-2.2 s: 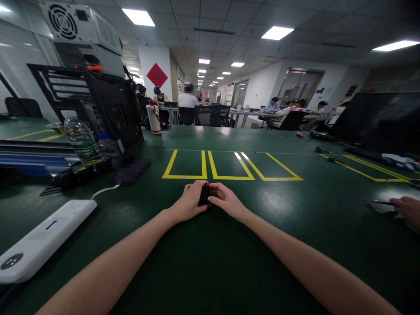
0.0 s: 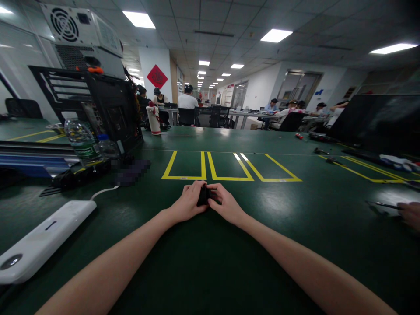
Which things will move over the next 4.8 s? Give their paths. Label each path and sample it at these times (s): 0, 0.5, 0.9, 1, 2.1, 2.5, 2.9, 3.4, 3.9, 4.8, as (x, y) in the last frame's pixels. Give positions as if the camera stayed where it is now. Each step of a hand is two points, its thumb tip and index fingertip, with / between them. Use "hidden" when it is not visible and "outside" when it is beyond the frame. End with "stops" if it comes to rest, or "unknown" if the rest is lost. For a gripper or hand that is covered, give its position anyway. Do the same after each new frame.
black computer mouse: (203, 196) (204, 197) (203, 198) (202, 198) (130, 246) (81, 278) (177, 211) (203, 188) (202, 194) (201, 194)
right hand: (210, 201)/(206, 188) (214, 194)/(209, 190) (210, 204)/(209, 192) (211, 206)/(209, 194) outside outside/(91, 256) (181, 227)/(183, 207) (210, 191)/(210, 182) (208, 194)/(207, 185) (207, 194)/(205, 190)

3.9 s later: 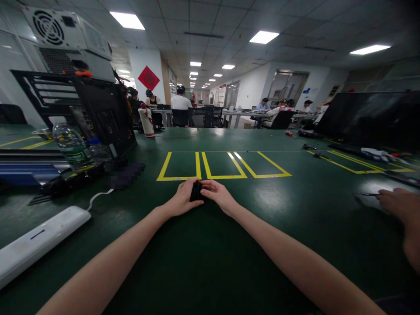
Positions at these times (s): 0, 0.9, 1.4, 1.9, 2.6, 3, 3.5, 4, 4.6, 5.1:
black computer mouse: (196, 192) (196, 192) (143, 235) (173, 213) (203, 191) (200, 194) stops
left hand: (203, 201)/(203, 181) (202, 201)/(202, 182) (148, 242)/(157, 221) unknown
right hand: (203, 192)/(201, 183) (201, 191)/(199, 188) (202, 202)/(199, 198) (207, 195)/(205, 194) (206, 188)/(203, 187) (205, 192)/(201, 187) (204, 195)/(202, 186) (204, 191)/(202, 187) (204, 192)/(203, 187) (203, 196)/(202, 187)

